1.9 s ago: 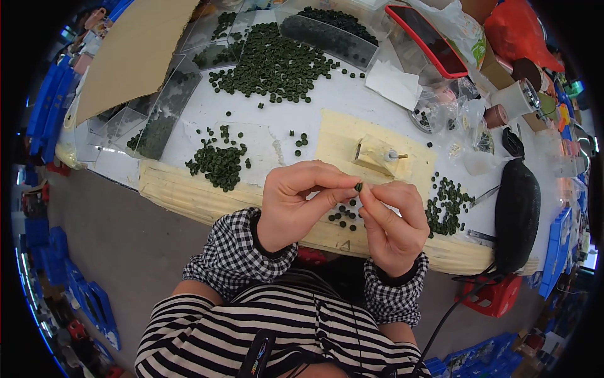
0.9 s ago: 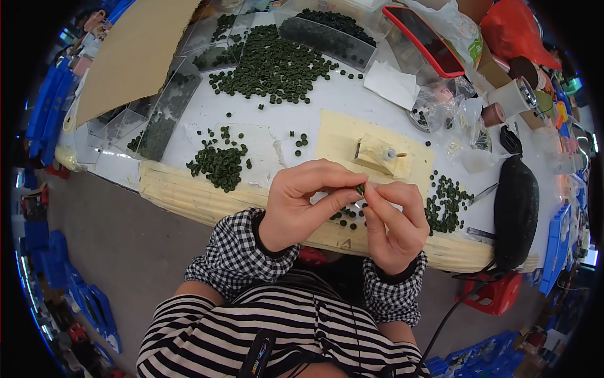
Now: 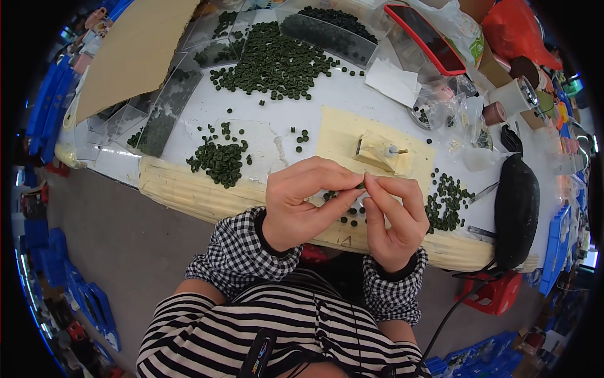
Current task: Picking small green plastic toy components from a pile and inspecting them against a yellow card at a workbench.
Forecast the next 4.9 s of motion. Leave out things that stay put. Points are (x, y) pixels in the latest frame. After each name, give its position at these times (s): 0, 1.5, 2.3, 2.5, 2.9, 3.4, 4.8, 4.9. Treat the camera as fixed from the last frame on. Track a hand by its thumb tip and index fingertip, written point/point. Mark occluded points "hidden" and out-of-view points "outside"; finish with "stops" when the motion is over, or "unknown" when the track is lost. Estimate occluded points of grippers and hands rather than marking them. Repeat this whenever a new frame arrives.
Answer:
small dark green plastic wheel: (361, 185) hidden (277, 125) stops
small dark green plastic wheel: hidden (301, 167) (305, 162) (321, 177) (328, 181) (292, 158) hidden hidden
left hand: (348, 193)/(357, 180) (293, 150)/(294, 145) (302, 170)/(304, 159) (310, 180)/(322, 164) (310, 183)/(333, 168) (289, 161)/(291, 150) (333, 173)/(341, 161) (339, 169)/(350, 156)

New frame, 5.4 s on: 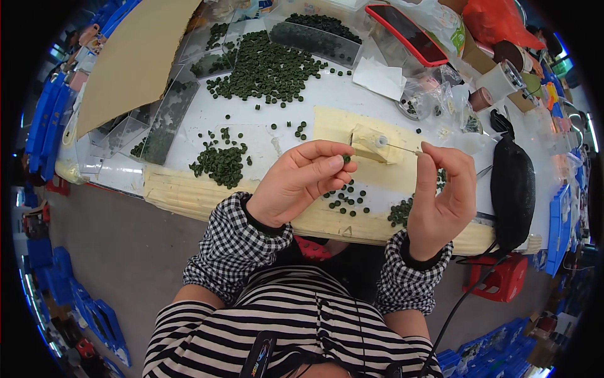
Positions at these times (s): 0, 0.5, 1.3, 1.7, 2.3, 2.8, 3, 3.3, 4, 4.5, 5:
thin applicator needle with brown handle: (411, 150) (376, 159) (391, 138) (384, 133) stops
small dark green plastic wheel: (346, 159) (348, 163) (345, 157) (345, 158) (347, 167) (348, 170) (348, 171) (349, 170) (352, 171) (352, 174) (354, 177)
left hand: (330, 159)/(348, 148) (333, 164)/(350, 151) (336, 163)/(340, 141) (334, 165)/(336, 151) (337, 173)/(345, 160) (337, 177)/(345, 162) (337, 178)/(346, 164) (340, 177)/(346, 161) (342, 182)/(349, 164) (341, 184)/(349, 168) (342, 185)/(351, 173)
right hand: (415, 155)/(422, 147) (392, 157)/(385, 150) (401, 139)/(406, 137) (389, 161)/(396, 138) (352, 191)/(352, 165) (350, 194)/(352, 169) (350, 195)/(350, 171) (352, 194)/(352, 169) (353, 194)/(355, 169) (354, 195)/(355, 172) (356, 199)/(356, 176)

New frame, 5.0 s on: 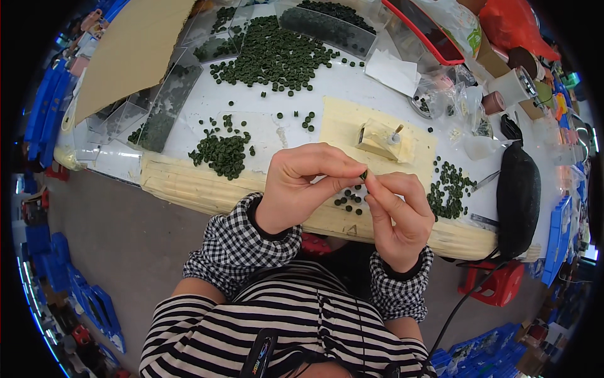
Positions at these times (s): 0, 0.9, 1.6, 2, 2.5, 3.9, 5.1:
thin applicator needle with brown handle: (398, 129) (398, 129) (398, 129) (398, 129) (398, 129) (398, 129) (388, 163)
small dark green plastic wheel: (364, 175) (365, 176) (364, 178) (364, 173) (364, 174) (296, 116) (296, 116)
small dark green plastic wheel: hidden hidden hidden hidden hidden (327, 168) (359, 162)
left hand: (351, 182)/(362, 170) (351, 184)/(361, 170) (349, 183)/(361, 174) (352, 181)/(360, 169) (352, 182)/(359, 166) (323, 172)/(330, 159) (343, 159)/(365, 152)
right hand: (364, 197)/(367, 174) (364, 197)/(368, 175) (365, 198)/(368, 176) (366, 196)/(368, 175) (366, 197)/(368, 173) (400, 189)/(407, 166) (402, 156)/(401, 148)

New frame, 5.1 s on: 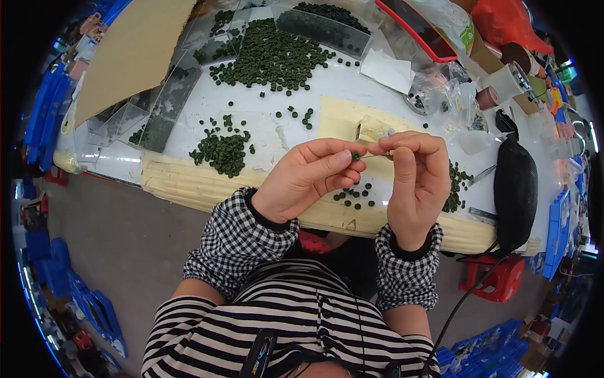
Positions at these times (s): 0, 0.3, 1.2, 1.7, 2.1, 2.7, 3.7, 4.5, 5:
thin applicator needle with brown handle: (383, 156) (381, 154) (398, 128) (399, 135) stops
small dark green plastic wheel: (356, 157) (355, 156) (351, 151) (349, 154) (350, 154) (351, 156) (351, 154) (314, 143) (301, 137)
left hand: (340, 154)/(362, 147) (341, 153)/(363, 145) (341, 158)/(347, 139) (340, 162)/(345, 146) (341, 164)/(348, 152) (343, 164)/(349, 153) (343, 164)/(348, 148) (309, 146)/(312, 138) (280, 141)/(288, 127)
right hand: (397, 149)/(395, 142) (395, 147)/(391, 142) (403, 131)/(410, 126) (359, 179)/(358, 153) (355, 181)/(355, 155) (355, 181)/(355, 156) (354, 179)/(356, 155) (375, 168)/(380, 146) (376, 168)/(379, 148)

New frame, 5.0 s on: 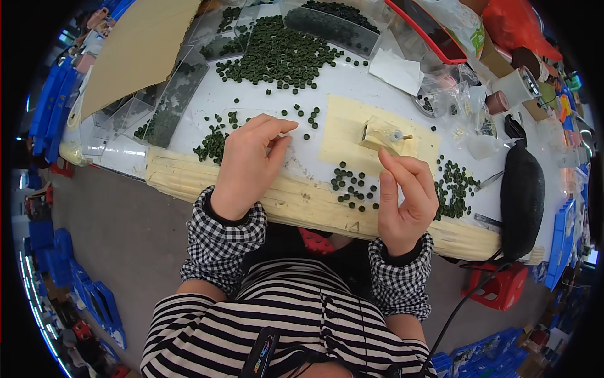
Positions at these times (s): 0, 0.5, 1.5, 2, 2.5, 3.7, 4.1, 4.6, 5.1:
thin applicator needle with brown handle: (406, 137) (406, 137) (430, 151) (390, 154) (394, 151) (406, 135) stops
small dark green plastic wheel: (343, 164) (341, 166) (358, 148) (362, 155) (361, 153) (358, 155) (361, 158) stops
left hand: (285, 139)/(293, 126) (334, 164)/(344, 156) (340, 148)/(361, 139) (346, 153)/(366, 141) (346, 153)/(365, 140) (349, 164)/(358, 148) stops
right hand: (381, 170)/(385, 150) (382, 170)/(386, 150) (433, 155)/(440, 149) (403, 152)/(399, 145) (411, 150)/(408, 143) (362, 178)/(363, 155) stops

